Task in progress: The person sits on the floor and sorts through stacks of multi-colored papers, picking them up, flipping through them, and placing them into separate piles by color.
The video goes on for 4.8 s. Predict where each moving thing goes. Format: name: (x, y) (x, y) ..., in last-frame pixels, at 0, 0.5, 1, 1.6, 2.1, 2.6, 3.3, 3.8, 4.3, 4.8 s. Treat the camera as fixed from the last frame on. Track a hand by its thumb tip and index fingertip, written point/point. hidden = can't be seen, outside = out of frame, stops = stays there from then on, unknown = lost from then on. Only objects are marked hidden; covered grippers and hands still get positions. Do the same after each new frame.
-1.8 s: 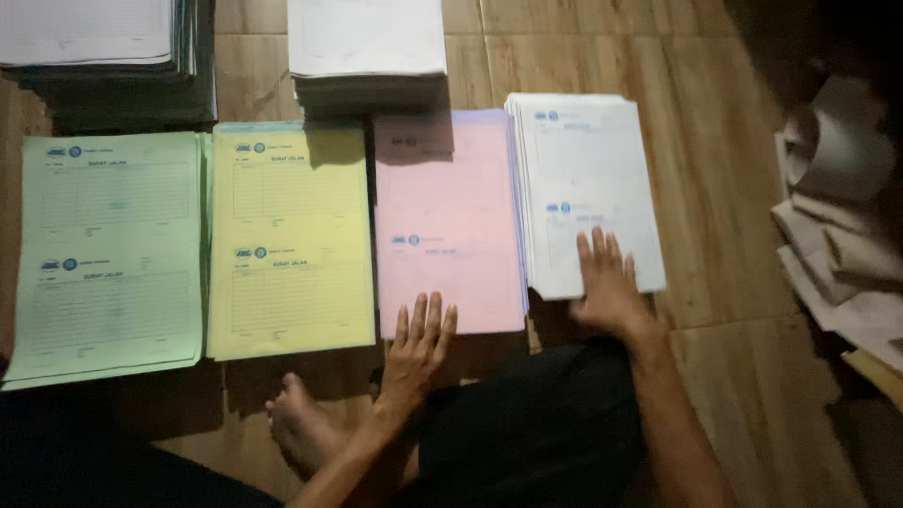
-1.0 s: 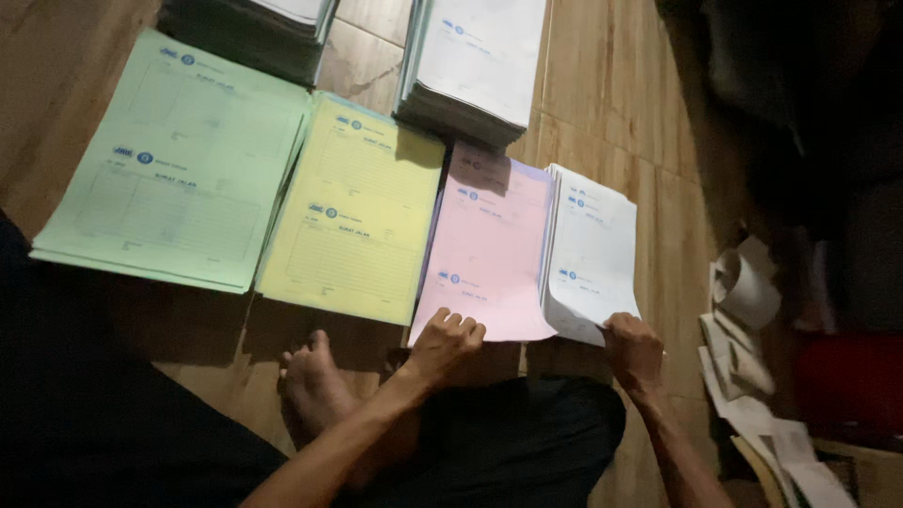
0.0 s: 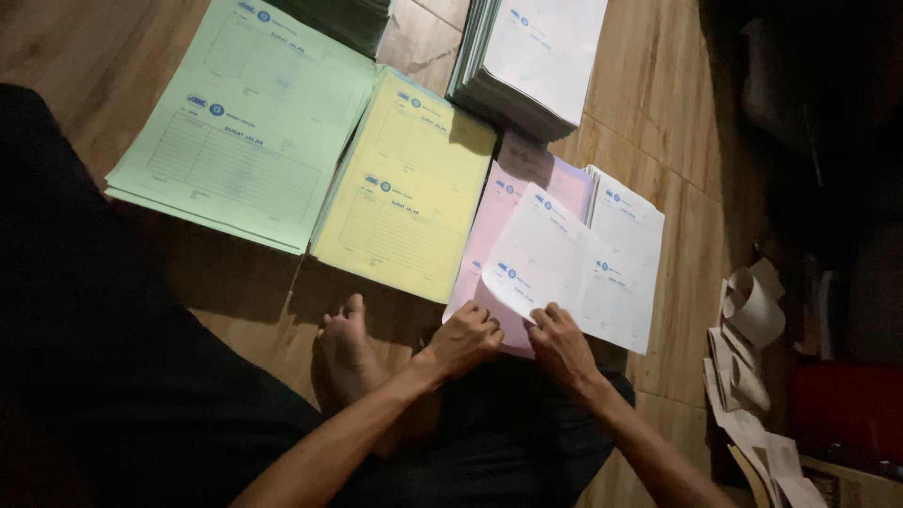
bundle of multi-colored paper forms with a white top sheet: (543, 261) (529, 259) (520, 247) (534, 190) (409, 200) (423, 205) (298, 149) (288, 162) (291, 161) (610, 224)
left hand: (502, 339)/(496, 345) (493, 346)/(493, 348) (407, 311)/(406, 266) (365, 284)/(359, 287) (356, 278)/(346, 272) (222, 227)/(222, 224) (205, 288)/(200, 279) (241, 266)/(244, 263) (327, 274)/(347, 251) (624, 374)/(621, 360)
right hand: (534, 339)/(534, 342) (519, 353)/(519, 345) (540, 326)/(546, 323) (520, 253)/(519, 245) (387, 298)/(396, 299) (452, 230)/(443, 223) (261, 243)/(267, 237) (274, 257)/(276, 252) (339, 235)/(345, 236) (706, 246)/(726, 225)

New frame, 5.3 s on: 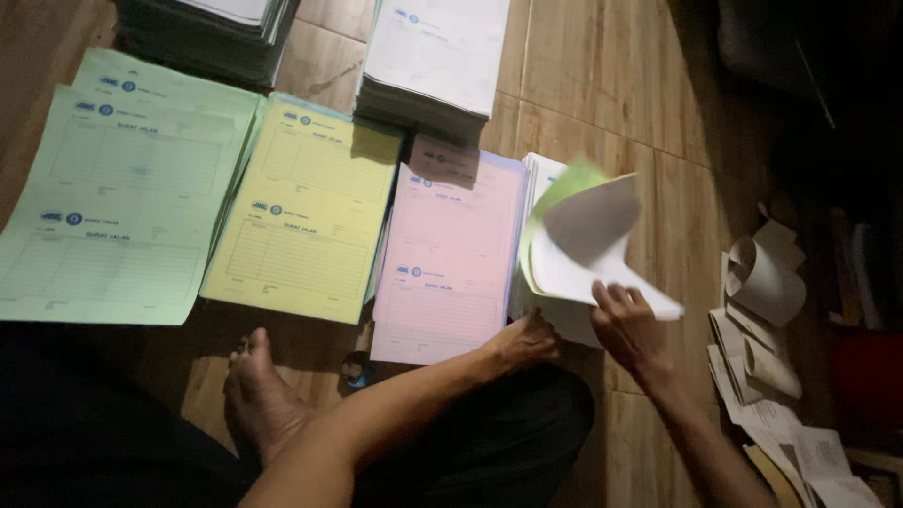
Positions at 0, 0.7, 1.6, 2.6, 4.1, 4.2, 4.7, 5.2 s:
bundle of multi-colored paper forms with a white top sheet: (586, 240) (571, 256) (440, 247) (304, 201) (81, 203) (72, 205) (394, 195) (667, 151)
left hand: (558, 348)/(550, 353) (506, 327)/(522, 292) (400, 337)/(398, 313) (262, 290)/(270, 291) (48, 304)/(45, 310) (66, 286)/(44, 258) (454, 365)/(454, 358) (556, 338)/(548, 327)
right hand: (597, 317)/(601, 325) (584, 344)/(584, 329) (458, 342)/(470, 344) (315, 326)/(328, 301) (162, 288)/(166, 291) (153, 279)/(162, 277) (476, 196)/(486, 186) (621, 273)/(620, 275)

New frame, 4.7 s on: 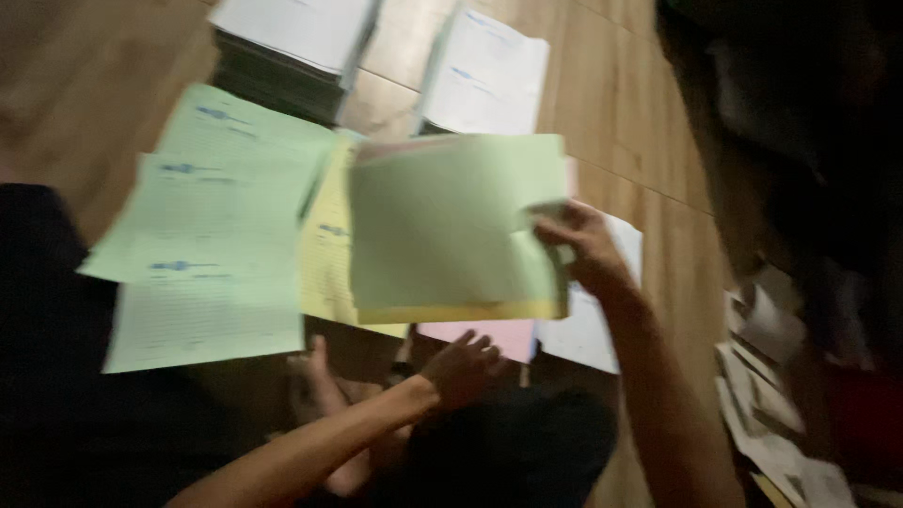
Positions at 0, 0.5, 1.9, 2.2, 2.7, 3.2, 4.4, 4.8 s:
bundle of multi-colored paper forms with a white top sheet: (459, 226) (694, 202) (497, 260) (494, 264) (491, 217) (378, 226) (221, 210) (223, 239)
left hand: (494, 383)/(494, 377) (586, 365)/(577, 354) (453, 342)/(454, 350) (451, 322)/(456, 308) (329, 321)/(325, 318) (328, 314)/(330, 315) (161, 339)/(163, 338) (179, 314)/(167, 281)
right hand: (532, 230)/(539, 222) (651, 306)/(651, 307) (495, 339)/(500, 337) (488, 335)/(500, 340) (503, 225)/(504, 208) (384, 314)/(377, 310) (226, 313)/(207, 292) (257, 301)/(268, 307)

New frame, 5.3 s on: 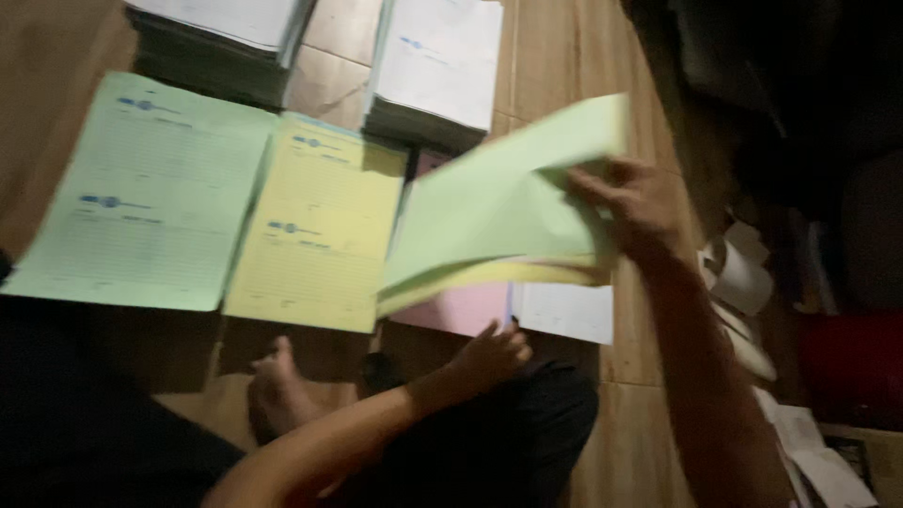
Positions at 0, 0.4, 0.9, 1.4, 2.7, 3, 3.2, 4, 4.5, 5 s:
bundle of multi-colored paper forms with a white top sheet: (501, 205) (662, 166) (576, 239) (575, 243) (476, 247) (472, 253) (470, 252) (474, 252) (478, 252) (468, 257)
left hand: (531, 364)/(537, 354) (562, 332)/(556, 324) (567, 328)/(561, 336) (466, 332)/(474, 305) (330, 313)/(329, 291) (286, 341)/(282, 316) (285, 338)/(281, 316) (453, 301)/(445, 314) (439, 314)/(438, 309) (391, 287)/(386, 257)
right hand: (570, 183)/(577, 191) (618, 243)/(635, 243) (599, 333)/(611, 338) (593, 321)/(602, 322) (483, 312)/(490, 308) (482, 323)/(477, 310) (479, 322)/(471, 314) (472, 329)/(482, 321) (468, 335)/(491, 325) (489, 308)/(491, 291)

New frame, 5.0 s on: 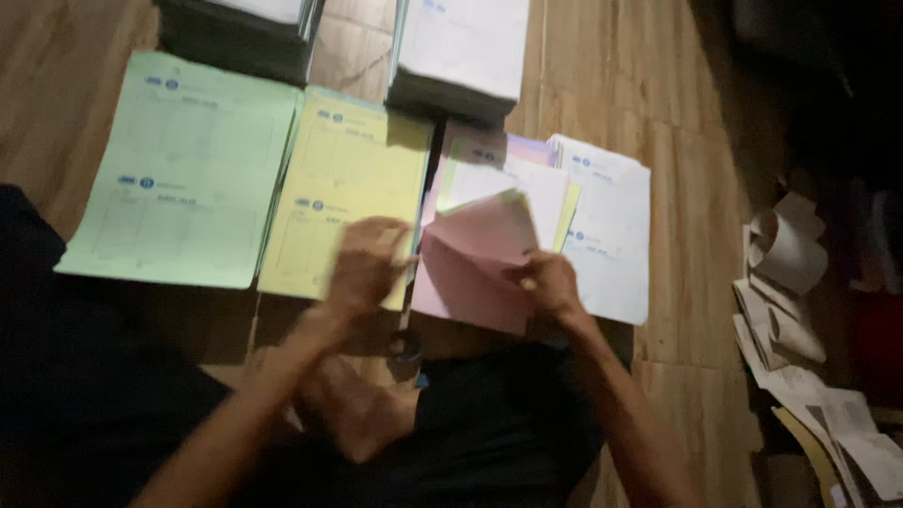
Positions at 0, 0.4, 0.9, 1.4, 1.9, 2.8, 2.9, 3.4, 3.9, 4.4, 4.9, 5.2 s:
bundle of multi-colored paper forms with a white top sheet: (494, 233) (499, 225) (484, 152) (348, 184) (349, 195) (150, 183) (143, 180) (225, 147) (670, 143) (623, 232) (625, 235) (609, 238)
left hand: (416, 264)/(410, 234) (290, 293)/(292, 289) (304, 297)/(299, 299) (304, 264)/(306, 267) (172, 283)/(170, 257) (131, 295)/(132, 296) (122, 284)/(122, 286) (297, 285)/(302, 270) (598, 334)/(595, 327) (596, 324)/(623, 325) (611, 299)/(606, 305) (546, 289)/(567, 258)
right hand: (515, 286)/(518, 267) (532, 263)/(522, 260) (490, 177)/(472, 138) (364, 302)/(377, 286) (369, 254)/(375, 254) (171, 260)/(188, 257) (155, 275)/(199, 259) (273, 195)/(292, 201) (711, 134)/(746, 59) (625, 295)/(626, 300) (605, 333)/(626, 322) (617, 300)/(634, 316)

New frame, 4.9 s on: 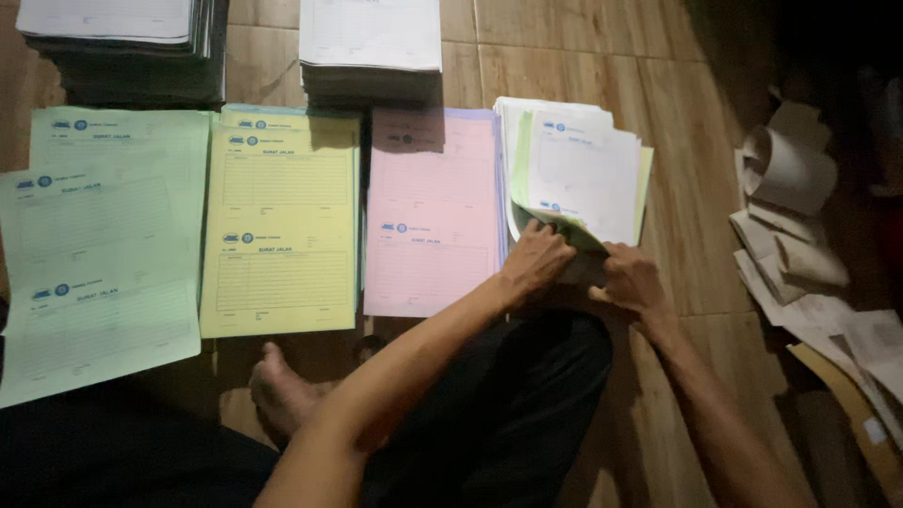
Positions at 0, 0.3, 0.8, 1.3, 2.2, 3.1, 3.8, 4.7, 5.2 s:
bundle of multi-colored paper forms with a white top sheet: (581, 186) (565, 193) (512, 177) (423, 208) (408, 204) (270, 195) (266, 203) (273, 207) (284, 187)
left hand: (573, 259)/(570, 266) (500, 263)/(511, 226) (403, 305)/(403, 305) (400, 311)/(400, 327) (264, 333)/(267, 319) (282, 329)/(280, 321) (258, 304)/(261, 306) (455, 351)/(464, 326) (240, 387)/(237, 362)
right hand: (583, 294)/(603, 278) (586, 258)/(607, 272) (490, 233)/(487, 234) (464, 296)/(471, 298) (421, 210)/(416, 199) (289, 275)/(291, 272) (276, 295)/(284, 290) (281, 274)/(296, 277) (321, 204)/(317, 189)

